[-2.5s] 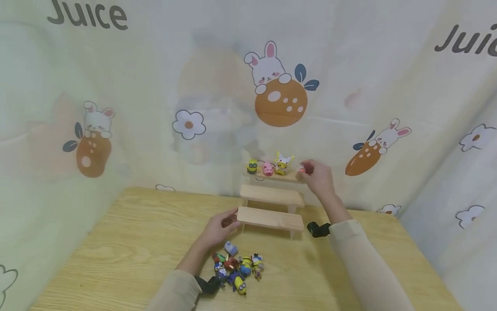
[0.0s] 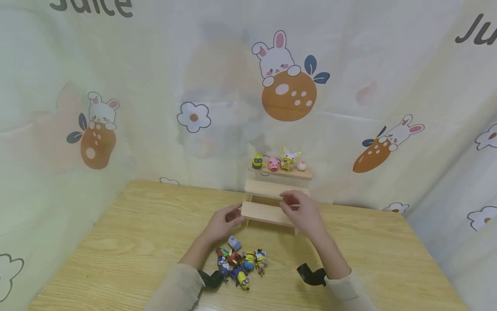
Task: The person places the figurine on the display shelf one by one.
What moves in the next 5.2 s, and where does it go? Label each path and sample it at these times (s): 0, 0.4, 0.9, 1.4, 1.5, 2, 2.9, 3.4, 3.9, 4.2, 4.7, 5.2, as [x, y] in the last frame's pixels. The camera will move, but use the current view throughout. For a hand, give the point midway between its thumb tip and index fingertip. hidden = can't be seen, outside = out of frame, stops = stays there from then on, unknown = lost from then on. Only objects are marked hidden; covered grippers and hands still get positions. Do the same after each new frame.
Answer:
minion figurine in red and white: [261, 257] [261, 257] [258, 256] [264, 239] [265, 233] [270, 220] [279, 216] [280, 216] [277, 217] [275, 217] stops
right hand: [287, 199] [264, 248] [262, 255] [268, 234] [268, 230] [274, 219] [284, 215] stops

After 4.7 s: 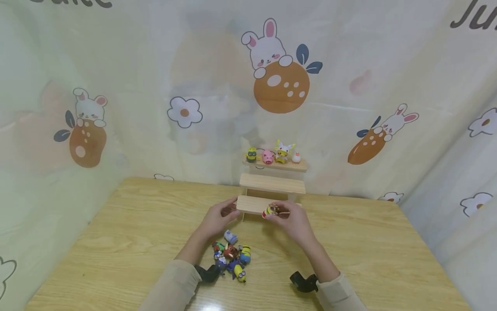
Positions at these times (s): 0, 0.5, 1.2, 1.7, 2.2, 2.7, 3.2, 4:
minion figurine in red and white: [269, 212] [268, 211] [257, 181] [252, 175] stops
right hand: [275, 209] [278, 208] [267, 177] [259, 170] [258, 171] [260, 170] [268, 174] [246, 231]

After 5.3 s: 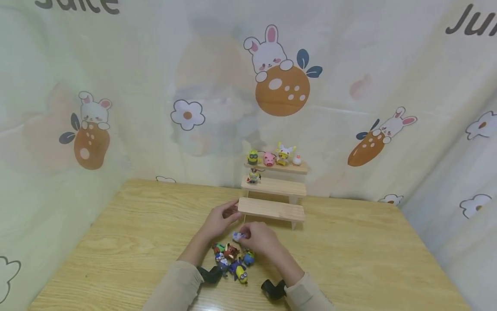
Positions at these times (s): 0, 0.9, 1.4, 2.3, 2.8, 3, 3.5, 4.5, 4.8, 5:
small light blue figurine: [238, 236] [255, 235] [256, 234] [258, 232] [259, 230] [260, 230] [262, 230] [272, 185] [270, 179] [270, 179]
right hand: [247, 235] [262, 235] [262, 230] [263, 230] [264, 231] [265, 230] [268, 227] [279, 184] [277, 177] [277, 176]

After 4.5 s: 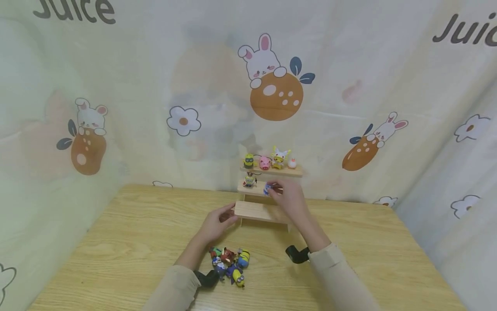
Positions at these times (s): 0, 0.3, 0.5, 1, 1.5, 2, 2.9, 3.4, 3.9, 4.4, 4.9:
yellow minion figurine in blue overalls: [243, 258] [243, 258] [243, 258] [243, 258] [243, 258] [243, 258] [243, 258] [243, 257] [246, 256] [251, 247] [253, 241]
right hand: [274, 187] [273, 180] [273, 179] [272, 181] [271, 182] [271, 182] [255, 225] [248, 254] [249, 254] [255, 246] [257, 240]

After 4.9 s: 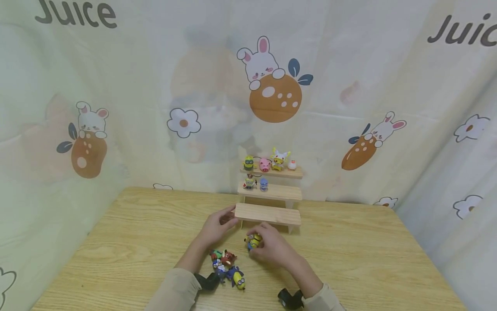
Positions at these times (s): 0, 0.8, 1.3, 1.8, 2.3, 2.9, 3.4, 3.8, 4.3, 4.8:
yellow minion figurine in blue overalls: [253, 242] [255, 241] [258, 239] [260, 236] [260, 234] [264, 229] [280, 190] [279, 184] stops
right hand: [257, 241] [258, 242] [261, 240] [264, 234] [266, 231] [272, 221] [286, 187] [285, 179] stops

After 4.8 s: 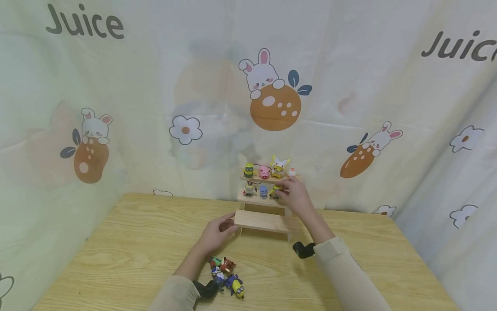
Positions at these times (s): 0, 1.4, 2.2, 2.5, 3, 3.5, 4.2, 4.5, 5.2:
orange fox figurine in green shirt: [223, 263] [223, 263] [222, 264] [223, 263] [229, 260] [247, 254] [259, 246] [263, 253] [277, 244]
right hand: [282, 188] [275, 194] [232, 265] [234, 266] [239, 262] [257, 250] [269, 240] [273, 248] [283, 238]

